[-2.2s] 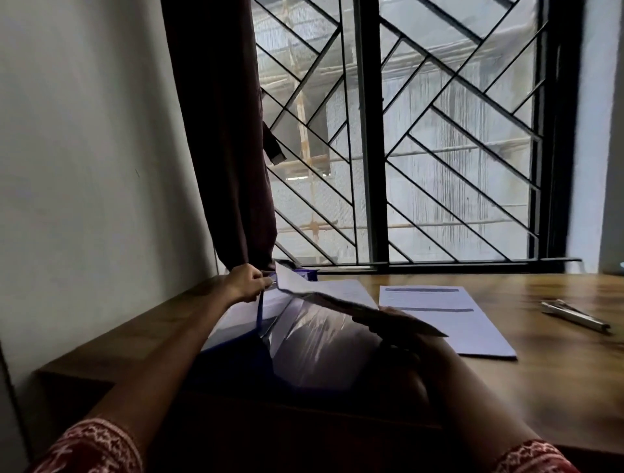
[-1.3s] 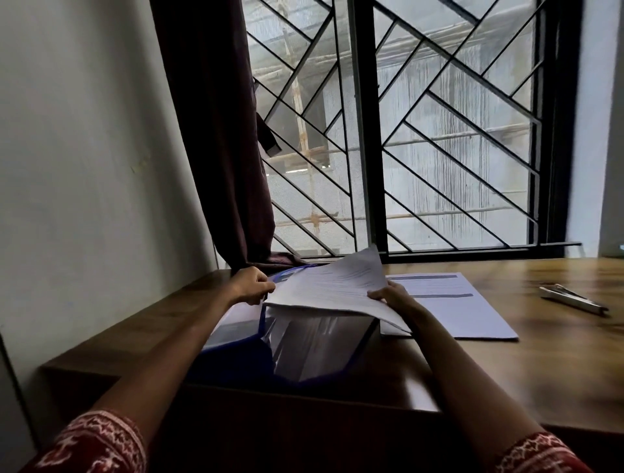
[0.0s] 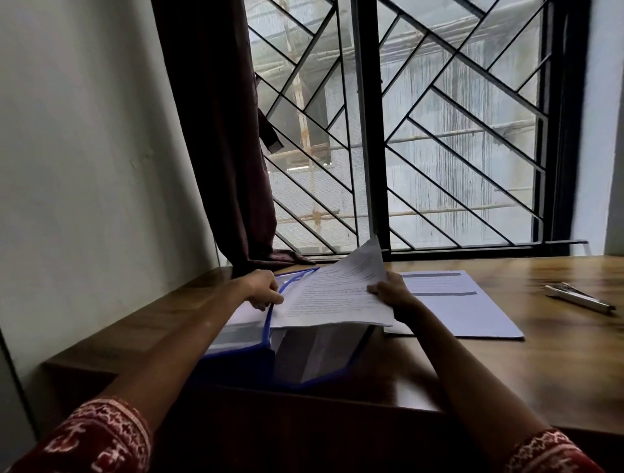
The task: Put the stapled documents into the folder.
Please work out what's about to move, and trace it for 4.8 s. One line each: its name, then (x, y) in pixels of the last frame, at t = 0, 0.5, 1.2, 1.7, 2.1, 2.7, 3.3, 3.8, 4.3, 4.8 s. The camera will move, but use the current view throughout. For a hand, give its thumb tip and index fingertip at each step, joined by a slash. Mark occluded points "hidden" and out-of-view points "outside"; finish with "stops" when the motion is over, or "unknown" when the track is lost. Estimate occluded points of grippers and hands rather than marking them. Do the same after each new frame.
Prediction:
clear plastic folder with blue trim: (265, 327) (269, 324) (259, 326) (257, 327) (258, 326) (265, 323) (287, 323) (280, 321) (271, 325) (256, 322)
stapled document with plain text: (331, 296) (322, 306) (241, 312) (195, 317) (199, 319) (227, 313) (318, 300) (312, 302) (304, 297) (304, 297)
left hand: (277, 298)/(271, 301) (281, 299)/(273, 302) (182, 317)/(191, 323) (189, 334)/(191, 320) (186, 337)/(192, 321) (231, 310)/(228, 297) (278, 296)/(273, 295) (274, 302)/(273, 306) (277, 307)/(271, 294) (250, 281)/(249, 281)
right hand: (372, 292)/(366, 281) (346, 292)/(345, 285) (310, 311)/(302, 302) (298, 297)/(301, 294) (303, 303)/(299, 298) (309, 303)/(301, 303) (308, 307)/(303, 299) (302, 320)/(287, 307) (308, 319)/(290, 299) (276, 326)/(244, 318)

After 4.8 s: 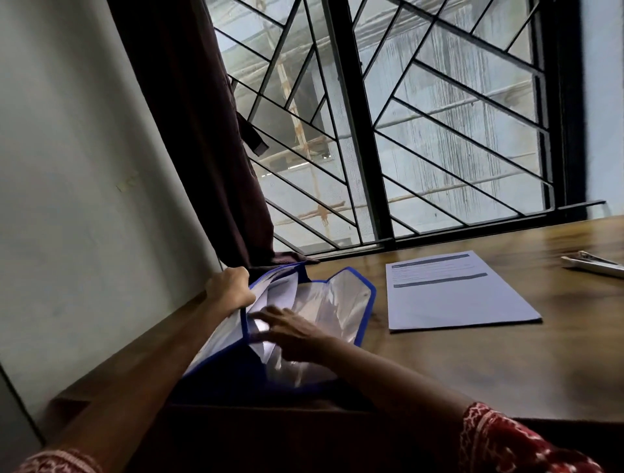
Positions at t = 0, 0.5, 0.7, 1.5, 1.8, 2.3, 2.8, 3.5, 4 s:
clear plastic folder with blue trim: (252, 336) (254, 334) (253, 334) (259, 339) (249, 340) (264, 326) (272, 324) stops
stapled document with plain text: (273, 302) (259, 322) (258, 317) (273, 325) (268, 320) stops
stapled document with dark header bars: (453, 291) (453, 291) (453, 291) (453, 291) (453, 291) (453, 291) (448, 290) (453, 252) (443, 212)
left hand: (244, 293)/(242, 294) (248, 297)/(246, 296) (245, 300)/(242, 303) (255, 307)/(252, 309) (269, 313)/(270, 306) (339, 278)/(331, 279) (421, 289)/(397, 280) (419, 254)/(407, 242) (387, 223)/(378, 212)
right hand: (276, 337)/(242, 332) (279, 316)/(263, 316) (280, 328)/(284, 326) (294, 302)/(295, 296) (324, 295)/(320, 292) (443, 258)/(436, 245) (459, 270)/(490, 261) (478, 243)/(505, 256) (478, 188)/(502, 179)

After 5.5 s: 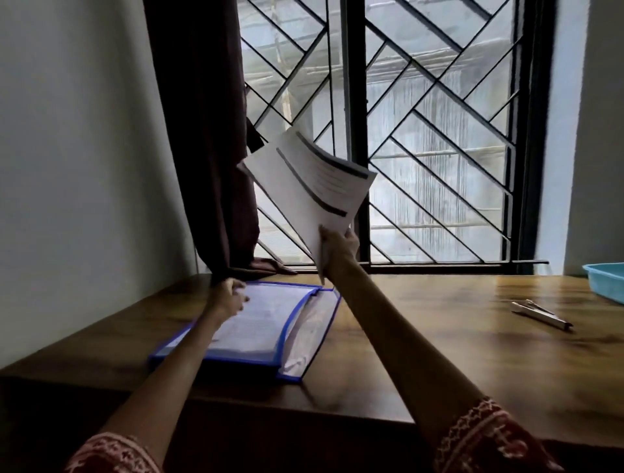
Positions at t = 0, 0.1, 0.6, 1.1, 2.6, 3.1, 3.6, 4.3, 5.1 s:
clear plastic folder with blue trim: (253, 327) (253, 327) (256, 326) (271, 321) (257, 319) (258, 321) (260, 321) (262, 321) (251, 321)
stapled document with dark header bars: (310, 195) (293, 203) (332, 278) (335, 275) (319, 289) (326, 296) (333, 304) (309, 303) (243, 311)
left hand: (241, 293)/(245, 288) (245, 316)/(245, 312) (296, 311)/(269, 304) (267, 274)/(260, 286) (266, 273)/(256, 277) (265, 279)/(259, 285) (269, 280)/(262, 286) (215, 284)/(218, 303) (178, 327)/(181, 319)
right hand: (319, 232)/(325, 222) (302, 241)/(308, 233) (347, 300)/(351, 301) (353, 303)/(354, 308) (356, 318)/(352, 314) unknown

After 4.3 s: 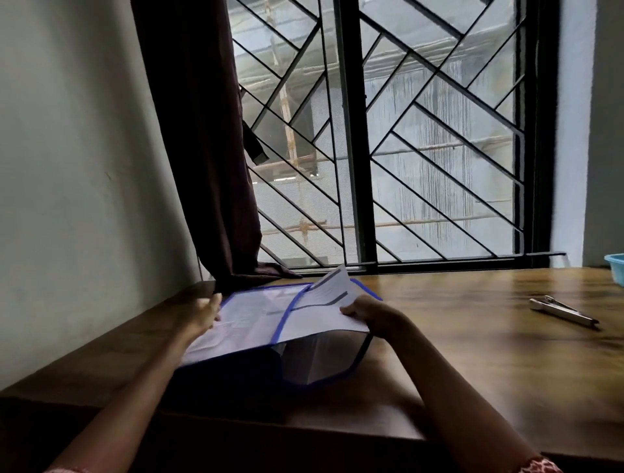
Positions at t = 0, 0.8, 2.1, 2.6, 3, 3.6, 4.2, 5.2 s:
clear plastic folder with blue trim: (265, 330) (270, 330) (270, 326) (260, 331) (259, 336) (251, 343) (259, 339) (251, 338)
stapled document with dark header bars: (314, 309) (252, 321) (233, 329) stops
left hand: (215, 293)/(219, 313) (180, 338)/(184, 330) (183, 338)/(187, 330) (295, 332)/(282, 312) (279, 313)/(270, 315) (228, 327)/(230, 318) (222, 327)/(205, 323) (243, 333)/(257, 322)
right hand: (341, 312)/(337, 311) (284, 324)/(279, 320) (310, 278)/(314, 263) (328, 254)/(348, 254) (339, 280)/(336, 280) (281, 285)/(288, 285) (268, 319)/(260, 317) (262, 325)/(264, 322)

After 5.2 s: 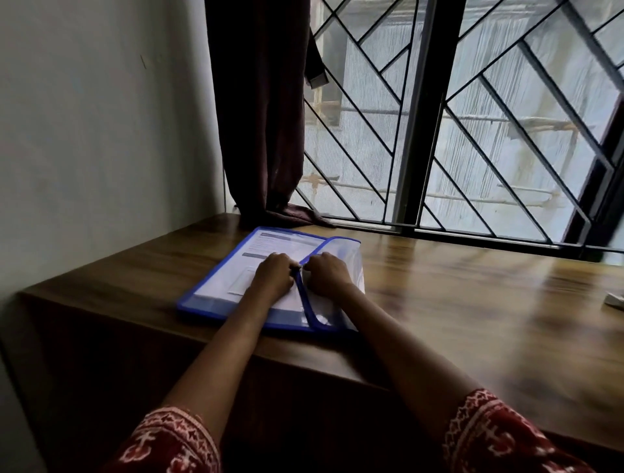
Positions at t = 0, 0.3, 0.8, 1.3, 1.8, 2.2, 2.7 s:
silver stapler: (615, 300) (615, 300) (615, 300) (615, 300) (622, 304) outside outside
left hand: (285, 274)/(299, 265) (289, 265)/(300, 262) (368, 257)/(375, 257) (497, 273)/(499, 265) (574, 294)/(567, 281) (619, 286)/(606, 282) outside
right hand: (310, 269)/(309, 266) (329, 263)/(312, 253) (449, 274)/(430, 264) (517, 261)/(502, 254) outside outside outside

